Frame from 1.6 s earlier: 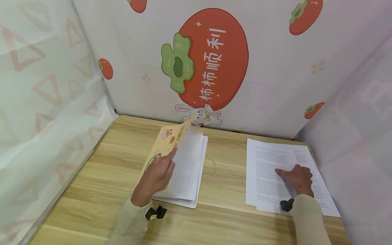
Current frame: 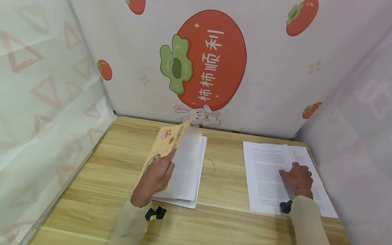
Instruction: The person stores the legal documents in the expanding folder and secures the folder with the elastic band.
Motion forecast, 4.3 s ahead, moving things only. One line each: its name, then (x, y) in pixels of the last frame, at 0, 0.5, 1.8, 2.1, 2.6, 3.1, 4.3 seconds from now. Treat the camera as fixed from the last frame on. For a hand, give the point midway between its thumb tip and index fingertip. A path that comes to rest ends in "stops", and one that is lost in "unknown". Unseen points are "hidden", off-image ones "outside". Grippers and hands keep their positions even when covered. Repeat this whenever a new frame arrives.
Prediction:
printed white document sheet: (269, 176) (268, 177) (265, 178) (266, 177) (267, 178) (266, 177) (252, 178)
right hand: (290, 169) (290, 169) (288, 170) (289, 171) (290, 171) (292, 168) (274, 168)

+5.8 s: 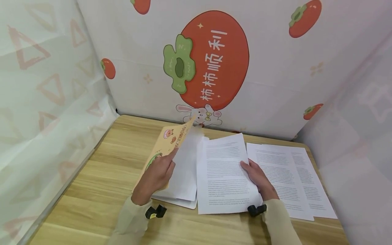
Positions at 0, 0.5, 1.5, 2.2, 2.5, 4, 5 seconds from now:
printed white document sheet: (225, 173) (223, 169) (219, 172) (218, 169) (216, 171) (202, 168) (187, 167)
right hand: (241, 159) (238, 154) (233, 157) (233, 167) (229, 168) (224, 156) (207, 159)

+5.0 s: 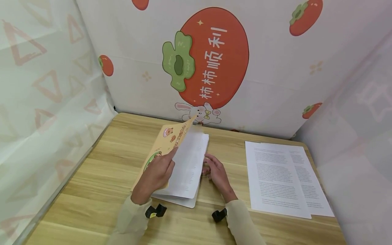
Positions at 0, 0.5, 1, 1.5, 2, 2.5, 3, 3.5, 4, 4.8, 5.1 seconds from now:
right hand: (206, 157) (202, 162) (200, 164) (205, 165) (231, 161) (265, 162) (281, 168) (284, 173) (286, 175) (289, 175) (290, 174)

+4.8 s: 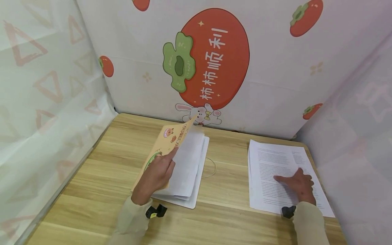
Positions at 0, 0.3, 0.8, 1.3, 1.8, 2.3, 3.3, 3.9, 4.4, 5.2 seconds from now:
printed white document sheet: (275, 175) (272, 174) (271, 175) (271, 176) (272, 177) (272, 174) (253, 171) (233, 166) (225, 163) (212, 169)
right hand: (290, 176) (291, 174) (291, 176) (292, 175) (294, 174) (294, 171) (274, 168) (255, 163) (249, 159) (236, 164)

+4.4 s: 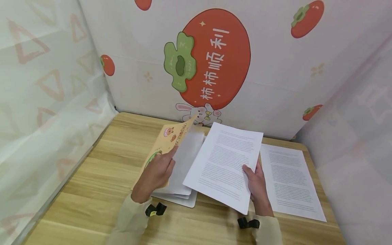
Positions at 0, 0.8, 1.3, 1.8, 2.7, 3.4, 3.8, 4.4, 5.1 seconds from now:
printed white document sheet: (225, 163) (212, 169) (207, 169) (201, 168) (196, 162) (195, 162) (191, 162) stops
right hand: (249, 159) (236, 164) (230, 163) (223, 160) (215, 156) (217, 156) (212, 157) (211, 160) (207, 162)

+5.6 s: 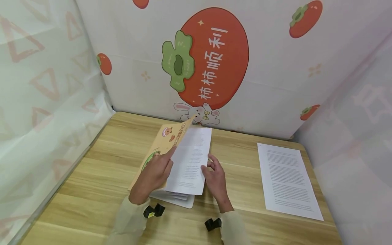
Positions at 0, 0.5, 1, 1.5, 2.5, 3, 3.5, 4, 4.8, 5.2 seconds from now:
right hand: (205, 160) (207, 159) (197, 160) (193, 162) (197, 167) (221, 166) (264, 171) (297, 183) (301, 189) (302, 192)

